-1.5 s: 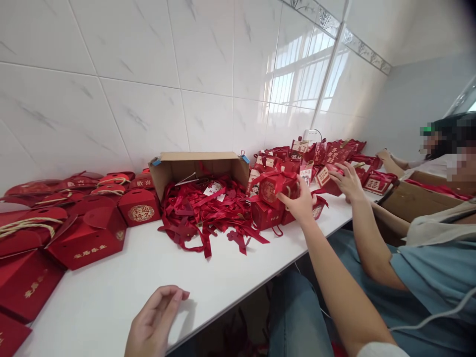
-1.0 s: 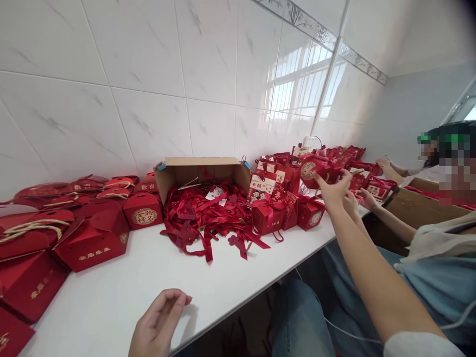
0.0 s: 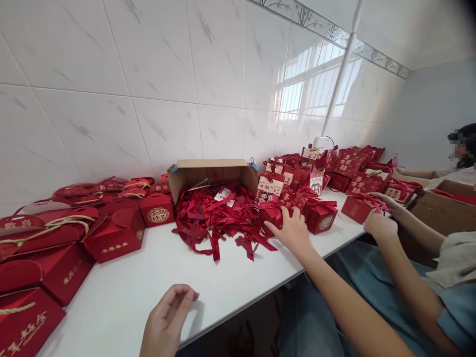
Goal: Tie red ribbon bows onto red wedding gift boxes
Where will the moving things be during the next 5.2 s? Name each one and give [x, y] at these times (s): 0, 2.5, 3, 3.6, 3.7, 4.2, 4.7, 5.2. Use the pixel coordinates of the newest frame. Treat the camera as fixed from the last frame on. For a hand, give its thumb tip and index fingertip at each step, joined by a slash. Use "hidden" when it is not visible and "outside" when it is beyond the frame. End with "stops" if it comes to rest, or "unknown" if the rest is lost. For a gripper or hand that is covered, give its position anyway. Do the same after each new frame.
red gift box with gold rope handles: [27, 321] [113, 320] [194, 266] [194, 266] [194, 266] [194, 270] [201, 267] [200, 267]
red gift box with ribbon bow: [274, 217] [312, 186] stops
left hand: [197, 291]/[192, 299] [114, 333]/[51, 320] [158, 323]/[157, 302] [100, 308]/[126, 304] [113, 282]/[132, 291] [176, 252]/[181, 240] [160, 248]/[168, 246] [173, 275]/[188, 241]
right hand: [268, 221]/[280, 209] [235, 287]/[228, 274] [235, 287]/[229, 276] [236, 285]/[230, 276] [236, 285]/[230, 276] [235, 283]/[230, 276] [252, 267]/[250, 263] [197, 298]/[200, 287]

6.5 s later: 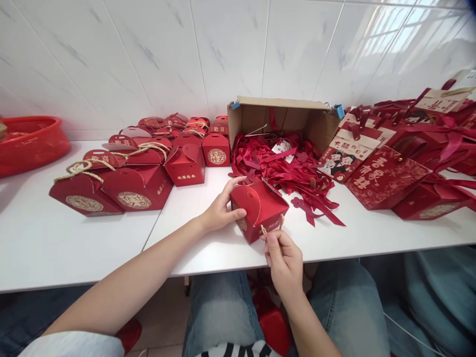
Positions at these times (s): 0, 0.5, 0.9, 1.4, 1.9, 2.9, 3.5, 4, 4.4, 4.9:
left hand: [246, 213]/[246, 177] [245, 211]/[245, 177] [245, 212]/[245, 176] [245, 210]/[244, 175] [246, 211]/[245, 174] [245, 212]/[244, 175] [246, 212]/[244, 175] [237, 201]/[248, 172] [222, 175]/[235, 170] [213, 183]/[209, 160]
right hand: [270, 234]/[263, 244] [269, 232]/[263, 238] [272, 243]/[270, 241] [279, 251]/[271, 253] [279, 242]/[280, 252] [265, 231]/[264, 233] [267, 225]/[254, 241] [259, 237]/[261, 241] [291, 241]/[298, 253] [324, 235]/[324, 241]

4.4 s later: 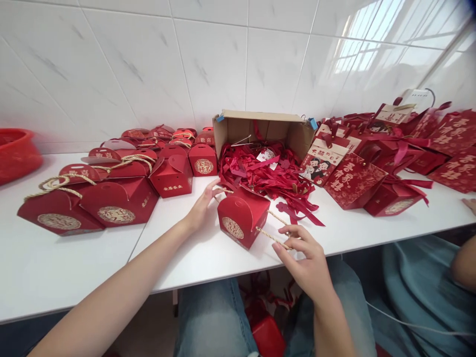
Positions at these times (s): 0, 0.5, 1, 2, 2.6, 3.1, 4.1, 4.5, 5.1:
red gift box with gold rope handles: [242, 216] [243, 208] [245, 210] [256, 212] [258, 214] [259, 215] [261, 214] [260, 215] [276, 214]
left hand: [208, 185]/[221, 179] [201, 193]/[196, 171] [214, 206]/[217, 182] [190, 191]/[183, 191] [213, 196]/[204, 199] [207, 195]/[197, 198] [204, 193]/[190, 195] [202, 195]/[188, 195] [183, 189]/[170, 195]
right hand: [275, 244]/[282, 256] [306, 236]/[306, 242] [298, 233]/[302, 236] [361, 232]/[349, 229] [332, 226]/[326, 224] [347, 228]/[335, 218] [354, 226]/[342, 216] [357, 227]/[349, 218] [395, 208]/[384, 204]

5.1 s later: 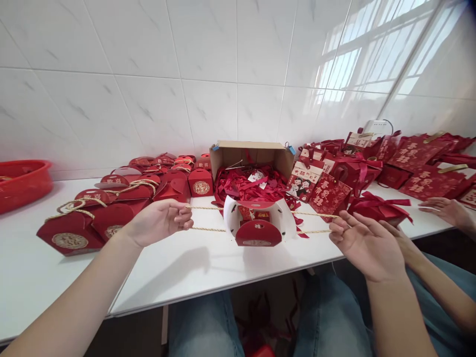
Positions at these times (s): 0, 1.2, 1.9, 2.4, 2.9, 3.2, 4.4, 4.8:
red gift box with gold rope handles: [258, 224] [226, 216] [224, 213] [229, 220] [229, 230] stops
red and white candy packet: hidden [231, 268] [219, 252] [210, 201] [207, 189] [210, 189] [230, 214] hidden
dark red candy packet: hidden [247, 239] [249, 237] [242, 193] [247, 192] [236, 188] hidden hidden
left hand: [186, 207]/[176, 212] [183, 208]/[184, 206] [214, 260]/[213, 243] [206, 191]/[210, 194] [206, 201]/[204, 182] [205, 199]/[204, 182] [227, 214]/[232, 214] [222, 216]/[228, 214]
right hand: [353, 217]/[345, 213] [274, 205]/[274, 202] [258, 242]/[250, 236] [242, 185]/[243, 189] [256, 182]/[252, 183] [240, 181]/[232, 179] unknown

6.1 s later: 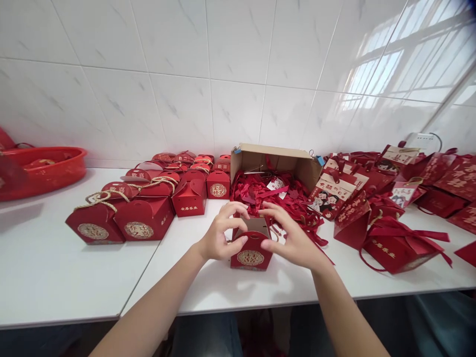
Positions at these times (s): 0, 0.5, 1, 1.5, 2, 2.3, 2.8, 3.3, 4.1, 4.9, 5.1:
red satin ribbon: hidden hidden hidden hidden hidden hidden [303, 238] [396, 190] [275, 206] [277, 210] [279, 209]
left hand: [245, 236]/[246, 238] [236, 232]/[244, 234] [235, 223]/[244, 245] [252, 245]/[261, 222] [250, 230]/[247, 218] [248, 225]/[258, 220] [248, 220]/[250, 222] [246, 218]/[248, 216] [242, 213]/[248, 221] [244, 213]/[253, 218] [243, 212]/[252, 219]
right hand: [260, 240]/[258, 213] [266, 233]/[266, 221] [273, 220]/[257, 217] [261, 225]/[257, 210] [267, 222]/[260, 222] [264, 236]/[262, 225] [303, 231]/[310, 235] [446, 169]/[450, 187] [272, 199]/[271, 195] [281, 204]/[282, 199] [282, 203]/[284, 199]

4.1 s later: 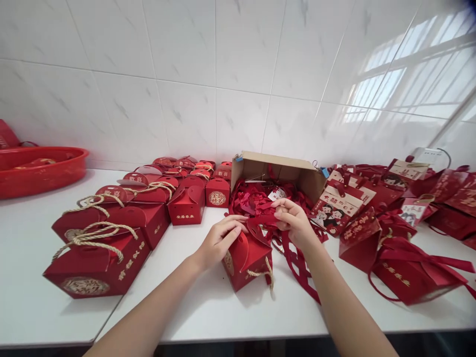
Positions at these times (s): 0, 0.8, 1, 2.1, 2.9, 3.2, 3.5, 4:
right hand: [274, 213]/[273, 207] [283, 218]/[284, 212] [284, 217]/[287, 212] [282, 217]/[285, 213] [275, 219]/[278, 216] stops

